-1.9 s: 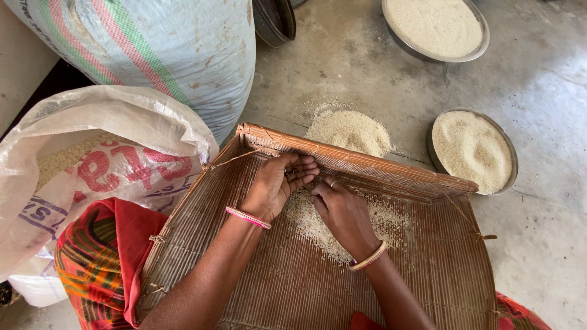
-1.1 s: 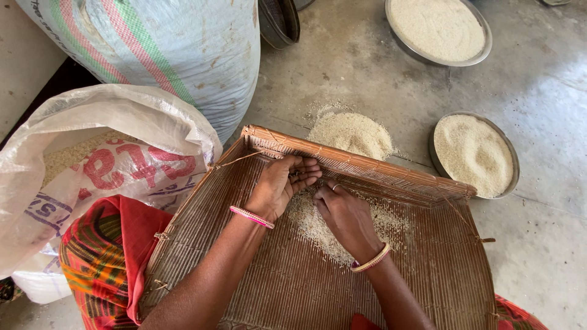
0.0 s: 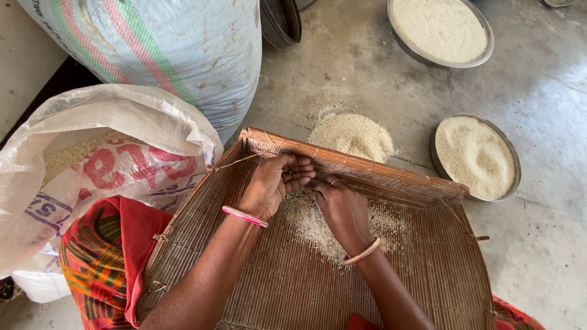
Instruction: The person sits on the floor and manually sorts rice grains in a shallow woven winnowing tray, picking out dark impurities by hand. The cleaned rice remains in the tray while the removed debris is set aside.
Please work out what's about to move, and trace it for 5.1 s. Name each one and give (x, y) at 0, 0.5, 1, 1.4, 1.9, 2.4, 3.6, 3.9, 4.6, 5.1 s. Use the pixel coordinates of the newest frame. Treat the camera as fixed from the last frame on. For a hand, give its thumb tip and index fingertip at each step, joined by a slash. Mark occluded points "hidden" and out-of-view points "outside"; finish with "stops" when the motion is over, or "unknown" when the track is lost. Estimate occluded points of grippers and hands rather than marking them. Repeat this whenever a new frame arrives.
right hand: (319, 194)/(320, 192) (322, 184)/(324, 180) (319, 193)/(322, 193) (316, 185)/(320, 181) (313, 192)/(316, 191) (317, 183)/(319, 178) (310, 195)/(311, 192) (315, 185)/(320, 182) (310, 204)/(307, 196) (306, 200)/(310, 198)

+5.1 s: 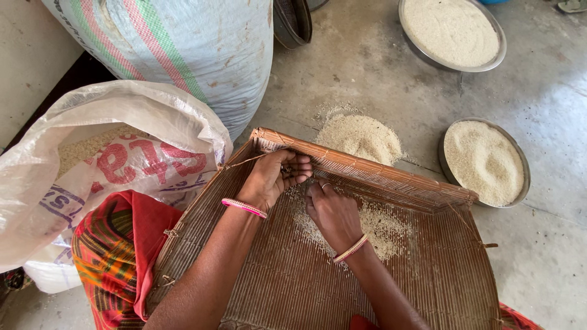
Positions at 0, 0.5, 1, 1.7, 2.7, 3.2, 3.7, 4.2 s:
bunch of dark debris bits: (286, 170) (293, 177) (287, 173) (289, 171) (326, 204) (330, 201) (311, 181) (301, 175)
left hand: (290, 154)/(304, 159) (298, 160)/(311, 170) (292, 156)/(305, 166) (292, 156)/(306, 167) (334, 190)/(340, 198) (337, 186)/(345, 194) (317, 168)/(327, 172) (305, 160)/(318, 165)
right hand: (312, 200)/(316, 198) (320, 183)/(326, 181) (306, 195)/(312, 189) (309, 195)/(316, 191) (376, 224)/(374, 220) (377, 215)/(376, 215) (349, 215)/(341, 218) (353, 209)/(334, 194)

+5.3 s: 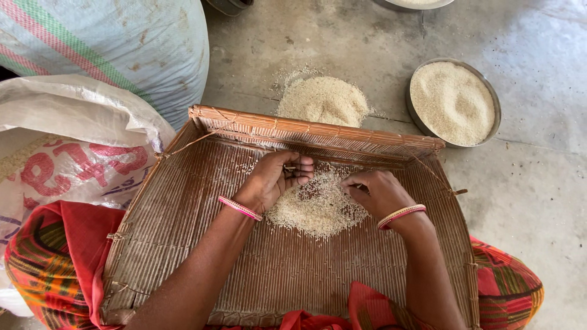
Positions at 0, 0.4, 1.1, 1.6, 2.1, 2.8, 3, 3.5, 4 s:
woven winnowing tray: (295, 225) (295, 225) (295, 225) (295, 225) (295, 225) (295, 225) (295, 225) (292, 227) (287, 233)
bunch of dark debris bits: (289, 170) (289, 169) (291, 169) (291, 169) (293, 170) (297, 176) (299, 177) (287, 166) hidden
left hand: (295, 153)/(307, 161) (295, 153)/(306, 161) (296, 153)/(308, 162) (297, 154)/(307, 162) (297, 154)/(310, 161) (303, 157)/(315, 166) (305, 158)/(317, 167) (291, 150)/(304, 157) outside/(586, 36)
right hand: (349, 191)/(345, 185) (337, 178)/(329, 177) (343, 195)/(342, 193) (348, 183)/(349, 184) (334, 206)/(337, 206) (334, 182)/(336, 178) (330, 172)/(333, 169) (327, 148)/(337, 128) (322, 166)/(329, 146)

